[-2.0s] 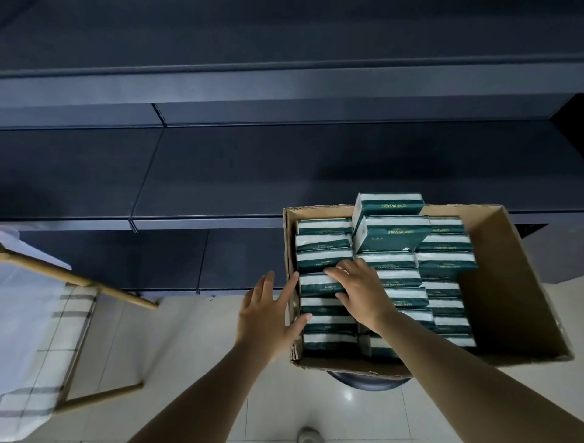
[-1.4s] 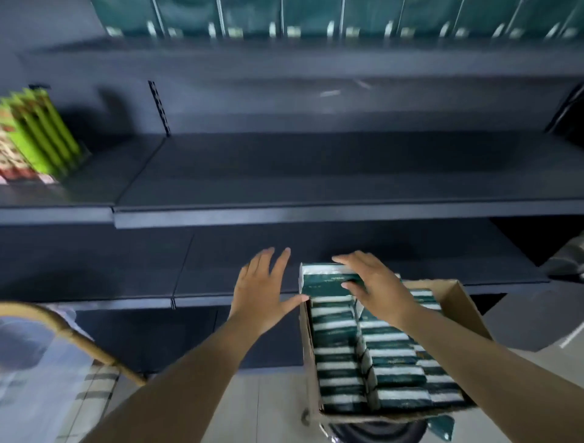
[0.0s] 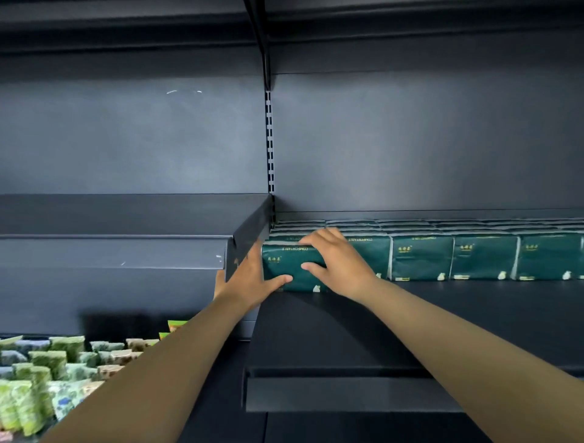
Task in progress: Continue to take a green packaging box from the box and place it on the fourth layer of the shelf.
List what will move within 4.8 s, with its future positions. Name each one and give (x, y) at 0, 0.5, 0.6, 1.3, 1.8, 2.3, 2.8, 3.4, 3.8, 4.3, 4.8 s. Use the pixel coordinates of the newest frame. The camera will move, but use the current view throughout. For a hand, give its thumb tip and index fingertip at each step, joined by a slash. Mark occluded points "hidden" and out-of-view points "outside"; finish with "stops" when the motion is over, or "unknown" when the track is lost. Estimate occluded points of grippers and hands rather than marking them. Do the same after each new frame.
left hand: (292, 271)/(260, 232) (296, 267)/(265, 236) (295, 270)/(260, 237) outside/(392, 398) outside unknown
right hand: (302, 261)/(299, 240) (308, 261)/(303, 231) (313, 260)/(310, 227) outside outside outside outside outside outside outside outside

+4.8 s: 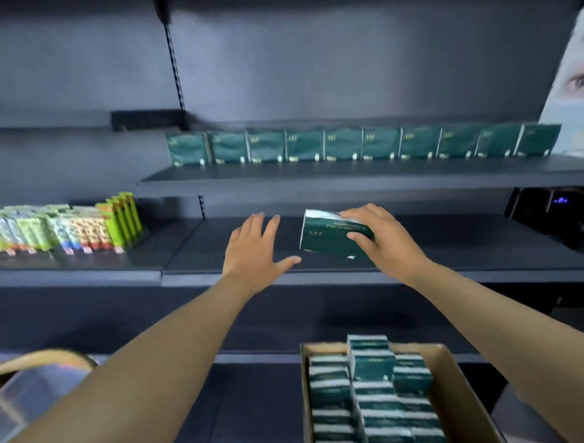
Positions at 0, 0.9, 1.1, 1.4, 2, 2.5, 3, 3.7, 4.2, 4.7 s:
green tissue pack: (334, 235) (226, 147) stops
green tissue pack: (412, 378) (412, 378) (412, 378) (412, 378) (412, 378) (412, 378) (412, 378) (409, 379) (416, 379) (407, 310)
left hand: (299, 252)/(275, 208) (222, 153)/(202, 122) (225, 156)/(205, 127) (224, 156)/(206, 131) (230, 174)/(214, 140) (305, 306)/(288, 269) (394, 386)/(365, 379) (404, 419)/(379, 395) (410, 408)/(378, 388) (381, 329)/(356, 292)
right hand: (351, 233)/(340, 214) (232, 140)/(230, 130) (229, 146)/(229, 133) (226, 146)/(226, 131) (283, 168)/(291, 147) (373, 284)/(377, 252) (436, 358)/(428, 331) (420, 391)/(412, 371) (431, 378)/(420, 369) (425, 304)/(413, 294)

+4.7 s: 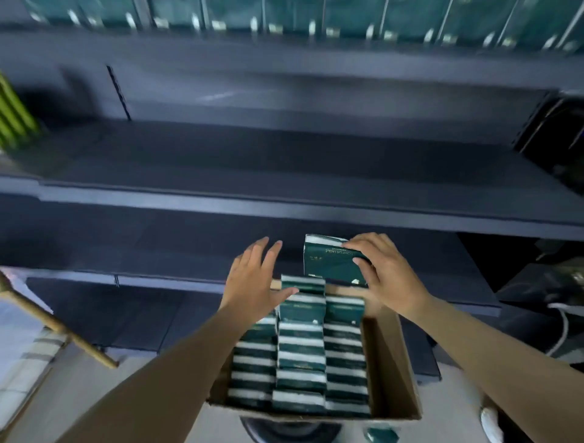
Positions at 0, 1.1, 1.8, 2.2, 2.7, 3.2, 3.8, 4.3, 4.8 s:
green tissue pack: (333, 259) outside (169, 4) stops
green tissue pack: (345, 310) (345, 310) (345, 310) (345, 310) (345, 310) (345, 310) (343, 313) (361, 312) (384, 277)
left hand: (296, 280)/(274, 231) (148, 10)/outside (144, 18)/outside (133, 81)/(105, 13) (248, 306)/(244, 253) (320, 361)/(302, 346) (319, 362)/(304, 335) (327, 358)/(308, 334) (341, 293)/(317, 251)
right hand: (356, 254)/(344, 240) outside outside (219, 79)/(240, 19) (329, 277)/(343, 241) (363, 330)/(363, 305) (356, 320)/(349, 302) (374, 312)/(364, 298) (405, 271)/(387, 252)

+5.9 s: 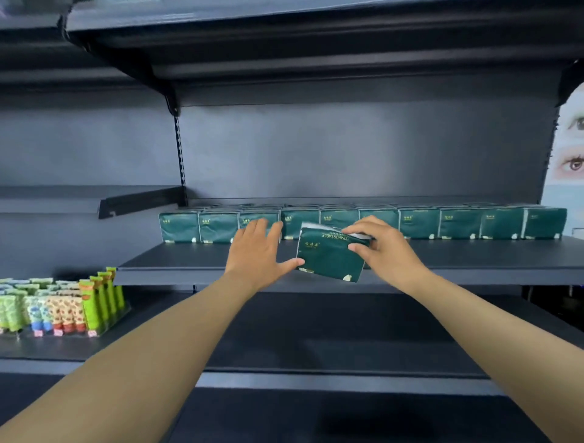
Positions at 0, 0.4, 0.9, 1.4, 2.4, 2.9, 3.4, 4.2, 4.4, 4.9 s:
green tissue pack: (331, 253) (311, 231) (302, 230) (299, 227) hidden hidden hidden (298, 228) stops
green tissue pack: outside outside outside outside outside outside outside (378, 233) (375, 231) (339, 229)
left hand: (304, 255)/(279, 217) (267, 239)/(253, 211) (272, 241)/(265, 211) (267, 240)/(259, 212) outside outside outside/(306, 430) (350, 247)/(334, 218) (345, 235)/(328, 209) (332, 226)/(312, 205)
right hand: (350, 246)/(340, 235) (322, 223)/(315, 217) (300, 232)/(299, 211) (309, 229)/(315, 208) outside outside outside/(377, 419) (396, 228)/(386, 215) (388, 223)/(382, 214) (341, 225)/(341, 211)

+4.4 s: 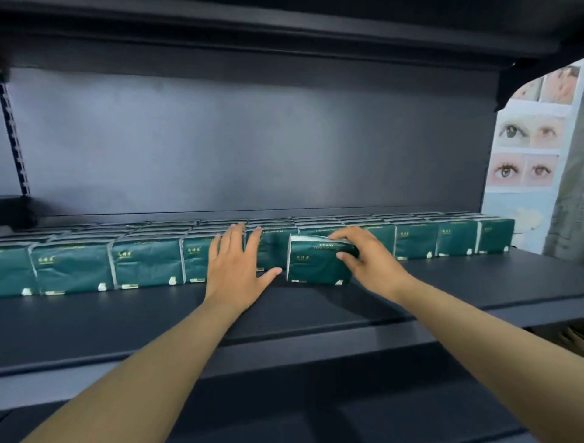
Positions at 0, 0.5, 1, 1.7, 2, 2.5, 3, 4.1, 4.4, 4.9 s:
green tissue pack: (320, 260) (273, 255) stops
green tissue pack: outside outside outside outside outside outside outside outside (418, 393) (365, 272)
left hand: (280, 270)/(254, 231) (261, 255)/(234, 223) (252, 270)/(228, 231) outside outside outside outside outside (340, 384)/(283, 302) (305, 290)/(272, 237)
right hand: (338, 251)/(329, 238) (275, 252)/(274, 231) (289, 274)/(292, 246) outside outside outside outside outside (434, 377)/(416, 349) (372, 263)/(363, 251)

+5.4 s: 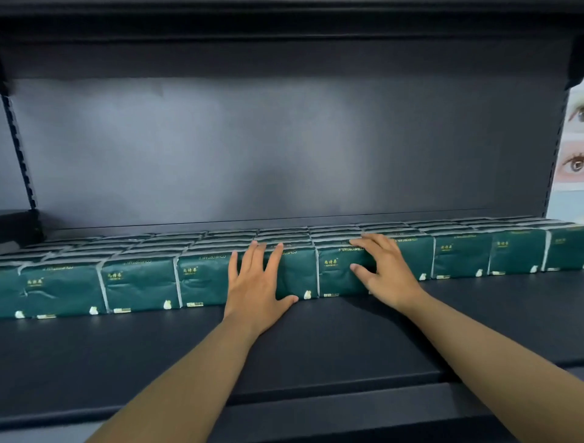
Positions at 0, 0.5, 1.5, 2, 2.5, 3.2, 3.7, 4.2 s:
left hand: (300, 286)/(277, 233) (298, 289)/(278, 236) outside outside outside unknown
right hand: (354, 264)/(349, 241) (352, 264)/(352, 235) outside outside outside outside outside outside

